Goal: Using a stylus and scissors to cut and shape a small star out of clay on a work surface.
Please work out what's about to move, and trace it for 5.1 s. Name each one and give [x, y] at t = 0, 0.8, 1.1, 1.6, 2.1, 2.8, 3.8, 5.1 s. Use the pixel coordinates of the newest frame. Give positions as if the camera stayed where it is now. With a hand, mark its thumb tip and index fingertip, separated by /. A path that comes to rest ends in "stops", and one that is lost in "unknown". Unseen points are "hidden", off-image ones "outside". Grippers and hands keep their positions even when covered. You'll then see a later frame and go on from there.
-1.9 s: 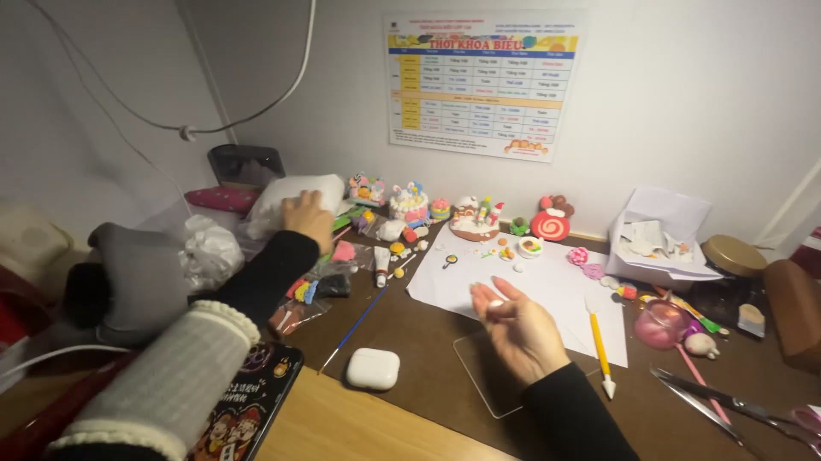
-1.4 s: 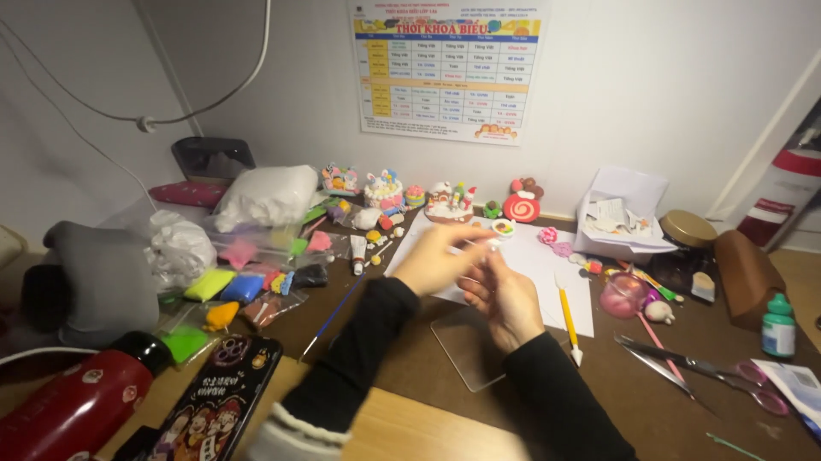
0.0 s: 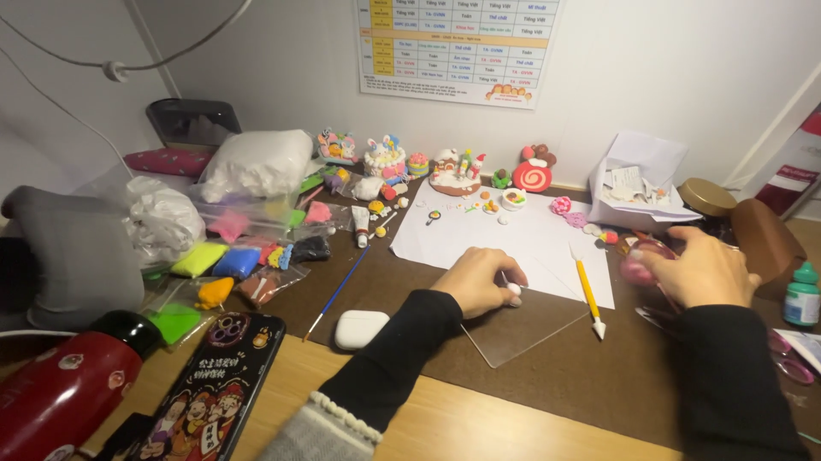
yellow sculpting stylus: [588, 289] [588, 289] [588, 289] [588, 289] [588, 289] [588, 289] [588, 289] [604, 271]
round pink jar: [644, 262] [520, 276] [522, 278] [526, 278] [521, 278] [523, 281] [629, 250] [636, 252]
left hand: [516, 302]/[522, 288] [524, 254]/[513, 242] [530, 264]/[516, 239] [532, 266]/[523, 238] [525, 267]/[526, 244] [522, 272]/[523, 237] [534, 302]/[501, 249] [521, 343]/[509, 257]
right hand: [638, 253]/[672, 233] [517, 292]/[515, 250] [519, 293]/[515, 251] [518, 298]/[511, 255] [518, 300]/[510, 262] [518, 298]/[516, 278] [614, 254]/[641, 228] [580, 253]/[555, 251]

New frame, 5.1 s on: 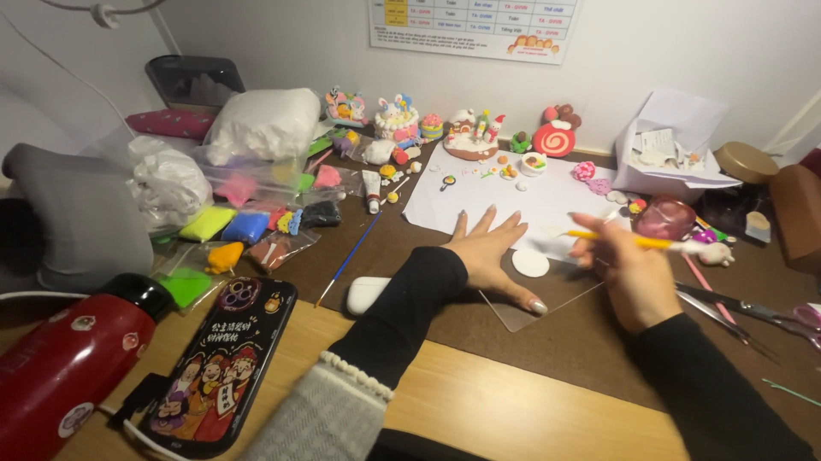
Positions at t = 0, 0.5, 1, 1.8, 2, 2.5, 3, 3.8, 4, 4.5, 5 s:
yellow sculpting stylus: [629, 239] [602, 263] [603, 265] [622, 239] [616, 238] [617, 235] [639, 240] [605, 270] [629, 257] [588, 273] [590, 271]
left hand: [538, 312]/[526, 224] [549, 314]/[526, 228] [547, 314]/[525, 228] [535, 313]/[529, 227] [536, 314]/[529, 227] [536, 313]/[529, 227] [569, 295]/[538, 229] [562, 310]/[519, 222] [547, 317]/[530, 227] [561, 312]/[519, 230] [563, 312]/[517, 230]
right hand: [604, 221]/[575, 219] [567, 248]/[558, 256] [570, 251]/[560, 260] [584, 242]/[583, 230] [585, 234]/[587, 248] [581, 237]/[580, 243] [598, 230]/[599, 226] [574, 252]/[577, 263] [584, 241]/[589, 250] [561, 257]/[566, 273] [563, 261]/[570, 278]

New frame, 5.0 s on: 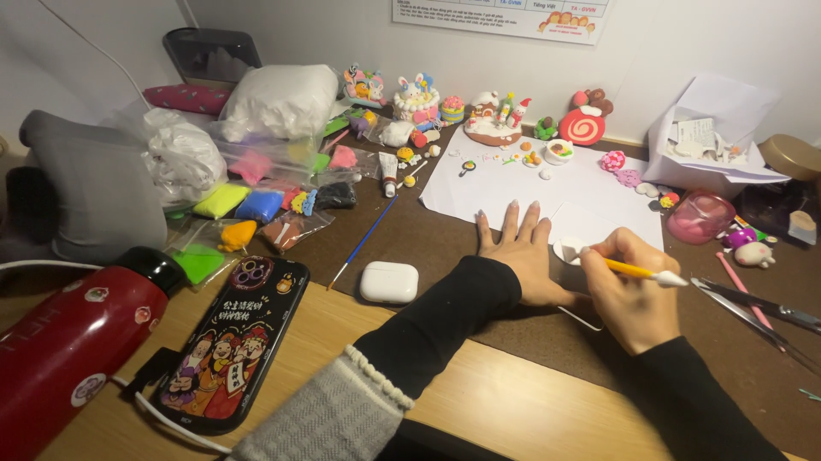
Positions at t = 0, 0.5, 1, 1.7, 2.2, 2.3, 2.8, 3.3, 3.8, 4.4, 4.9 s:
white clay piece: [567, 251] [579, 262] [581, 263] [577, 246] [579, 270] [577, 288] [569, 255] stops
yellow sculpting stylus: [622, 266] [673, 243] [670, 250] [660, 244] [709, 214] [680, 219] [630, 227] [619, 231] [619, 226] [680, 244] [676, 254]
clear acrylic sheet: [568, 269] [580, 275] [581, 275] [577, 264] [578, 285] [575, 301] [576, 310] [576, 310] [576, 310] [564, 272] [563, 272]
left hand: [590, 308]/[543, 220] [573, 326]/[567, 226] [574, 325]/[567, 226] [603, 308]/[550, 217] [568, 334]/[573, 239] [541, 344]/[592, 259] [561, 339]/[593, 254] [562, 338]/[590, 256] [561, 339]/[591, 255] [581, 297]/[545, 215] [580, 297]/[541, 217]
right hand: [592, 255]/[598, 273] [626, 238]/[624, 240] [620, 247]/[625, 256] [611, 236]/[617, 238] [660, 214]/[654, 222] [641, 230]/[637, 232] [609, 239]/[612, 257] [599, 243]/[602, 262] [595, 247]/[598, 263] [626, 242]/[633, 254] [620, 251]/[625, 261]

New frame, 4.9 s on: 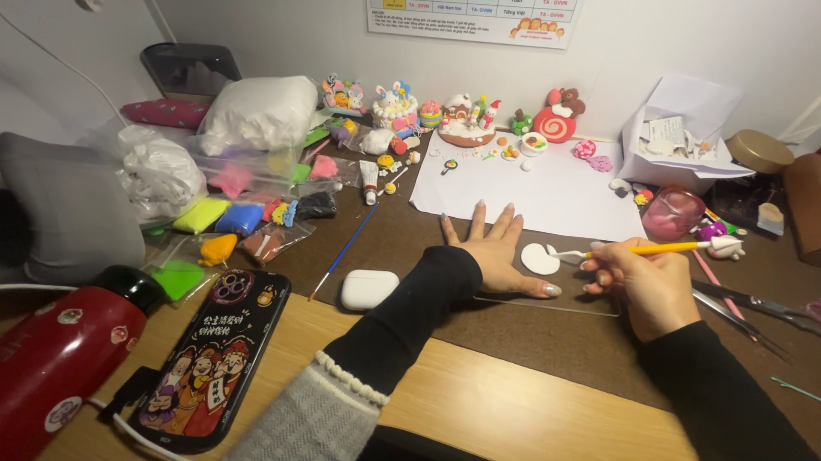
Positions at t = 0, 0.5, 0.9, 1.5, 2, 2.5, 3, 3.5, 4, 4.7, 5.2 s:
white clay piece: [539, 259] [539, 259] [539, 259] [542, 247] [554, 253] stops
yellow sculpting stylus: [648, 250] [656, 255] [683, 246] [645, 259] [625, 272] [618, 270] [629, 270] [625, 304] [615, 315] [682, 286] [643, 305]
clear acrylic sheet: [539, 271] [539, 271] [539, 263] [540, 264] [551, 271] [551, 271] [551, 271] [556, 272] [565, 275] stops
left hand: [555, 296]/[518, 219] [556, 297]/[518, 219] [559, 266]/[479, 216] [541, 299]/[533, 201] [577, 307]/[540, 230] [570, 307]/[539, 231] [570, 309]/[542, 231] [572, 305]/[538, 246] [571, 315]/[536, 244] [563, 288]/[534, 250] [564, 289]/[533, 247]
right hand: [595, 249]/[601, 259] [597, 253]/[614, 263] [632, 226]/[637, 232] [596, 246]/[604, 253] [582, 263]/[588, 273] [582, 265]/[585, 275] [590, 265]/[592, 278] [582, 278]/[592, 285] [583, 292]/[586, 300] [622, 272]/[626, 283] [589, 287]/[590, 295]

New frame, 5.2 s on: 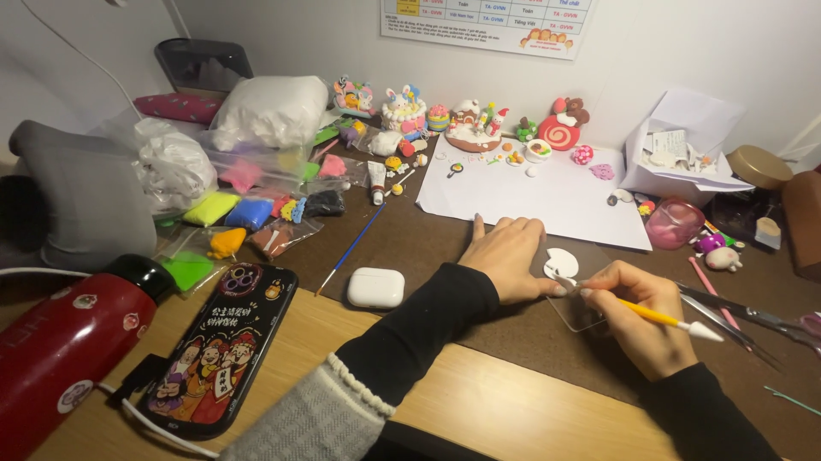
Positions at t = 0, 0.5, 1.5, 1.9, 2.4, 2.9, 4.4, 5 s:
yellow sculpting stylus: [641, 311] [647, 301] [646, 296] [643, 295] [678, 284] [798, 291] [801, 273] [794, 271]
small white clay scrap: [550, 271] [550, 271] [553, 274] [544, 251] [533, 223] hidden hidden hidden
left hand: [565, 293]/[536, 252] [556, 287]/[546, 269] [555, 282]/[545, 272] [549, 275]/[541, 275] [536, 223]/[533, 209] [576, 169]/[577, 167] [543, 134]/[546, 137] [427, 126]/[419, 131]
right hand: [589, 292]/[589, 300] [596, 285]/[595, 290] [595, 281]/[598, 294] [596, 282]/[595, 293] [637, 249]/[627, 252] [760, 249]/[754, 237] [782, 247]/[768, 243] [784, 249]/[772, 246]

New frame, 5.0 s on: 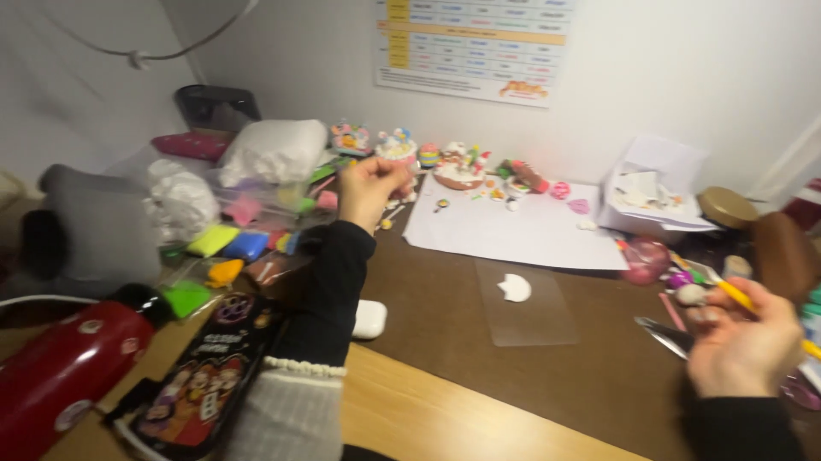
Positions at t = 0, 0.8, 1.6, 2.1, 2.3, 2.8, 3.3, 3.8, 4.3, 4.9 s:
yellow sculpting stylus: [757, 310] hidden [766, 293] [697, 284] [601, 301] [550, 339] [622, 290] [602, 280] [617, 255] [601, 263]
round pink jar: [645, 260] [645, 260] [702, 296] stops
white paper sheet: [513, 227] [513, 227] [513, 227] [513, 227] [513, 227] [513, 227] [513, 227] [513, 227] [512, 200] [506, 205]
small white clay scrap: hidden [360, 127] [379, 138] [379, 142] [381, 141] [403, 159] [424, 177] [420, 178] [416, 177] hidden
left hand: [411, 169]/[403, 174] [360, 132]/[363, 133] [379, 144]/[380, 137] [380, 148]/[381, 140] [380, 147]/[380, 140] [405, 160]/[404, 157] [425, 178]/[425, 172] [421, 179]/[424, 171] [418, 177]/[421, 170] [536, 232]/[550, 219]
right hand: [746, 288]/[736, 286] [753, 282]/[745, 258] [708, 296]/[738, 273] [670, 270]/[673, 241] [590, 279]/[581, 248] [538, 294]/[523, 279] [603, 292]/[615, 270] [591, 269]/[593, 262] [596, 238]/[605, 247] [583, 243]/[590, 249]

